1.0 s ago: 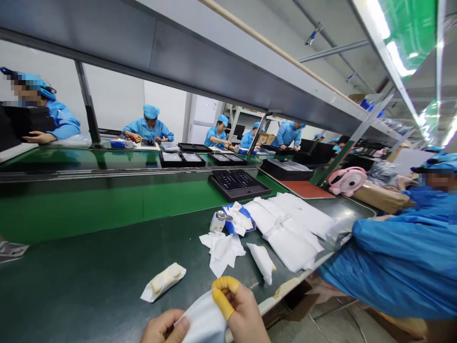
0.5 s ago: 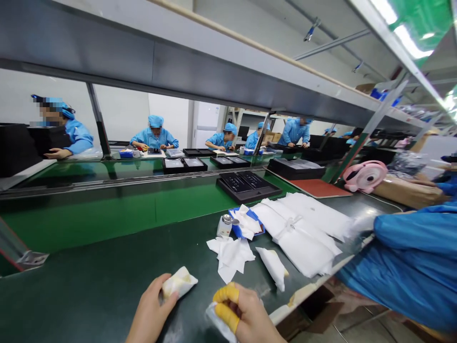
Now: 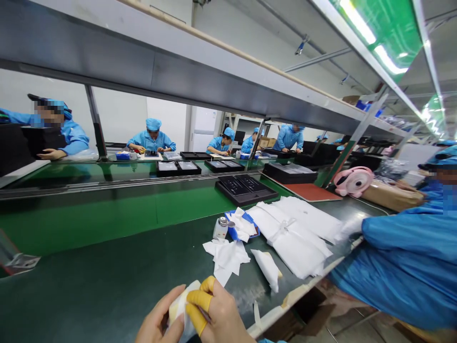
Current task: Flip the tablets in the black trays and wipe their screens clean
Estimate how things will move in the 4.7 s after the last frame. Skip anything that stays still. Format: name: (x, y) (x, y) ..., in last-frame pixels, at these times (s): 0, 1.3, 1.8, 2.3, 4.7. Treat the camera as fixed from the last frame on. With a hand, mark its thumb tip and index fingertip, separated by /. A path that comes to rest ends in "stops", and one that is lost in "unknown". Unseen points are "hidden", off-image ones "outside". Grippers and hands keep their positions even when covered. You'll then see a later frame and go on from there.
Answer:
yellow sponge wrapped in white cloth: (181, 305) (180, 305) (173, 303) (166, 302) hidden
white wiping cloth: (191, 326) (189, 318) (165, 326) (167, 326) (205, 304)
right hand: (192, 304)/(186, 306) (195, 297)/(198, 270) (182, 329)/(191, 285) (184, 326)/(191, 286) (193, 283)/(192, 281)

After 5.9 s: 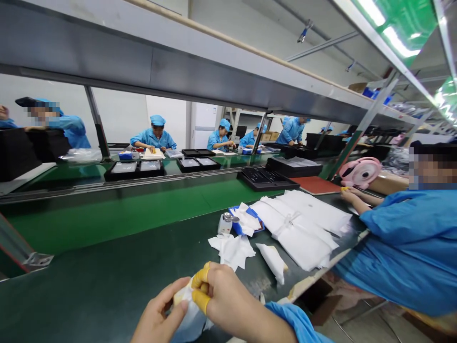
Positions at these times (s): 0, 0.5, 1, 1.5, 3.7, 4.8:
yellow sponge wrapped in white cloth: (183, 296) (184, 303) (184, 307) (183, 307) (182, 298) hidden
left hand: (187, 297)/(189, 282) (188, 303)/(190, 288) (191, 320)/(191, 288) (191, 321)/(191, 288) (180, 299)/(176, 291) unknown
right hand: (200, 295)/(193, 296) (196, 300)/(189, 297) (199, 299)/(193, 299) (201, 301)/(193, 301) (211, 308)/(199, 272) (191, 284)/(187, 286)

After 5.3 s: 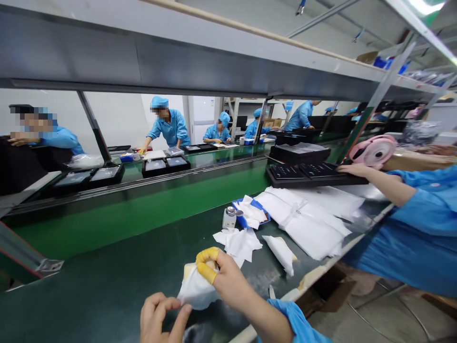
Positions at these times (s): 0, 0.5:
left hand: (186, 303)/(179, 305) (182, 299)/(173, 315)

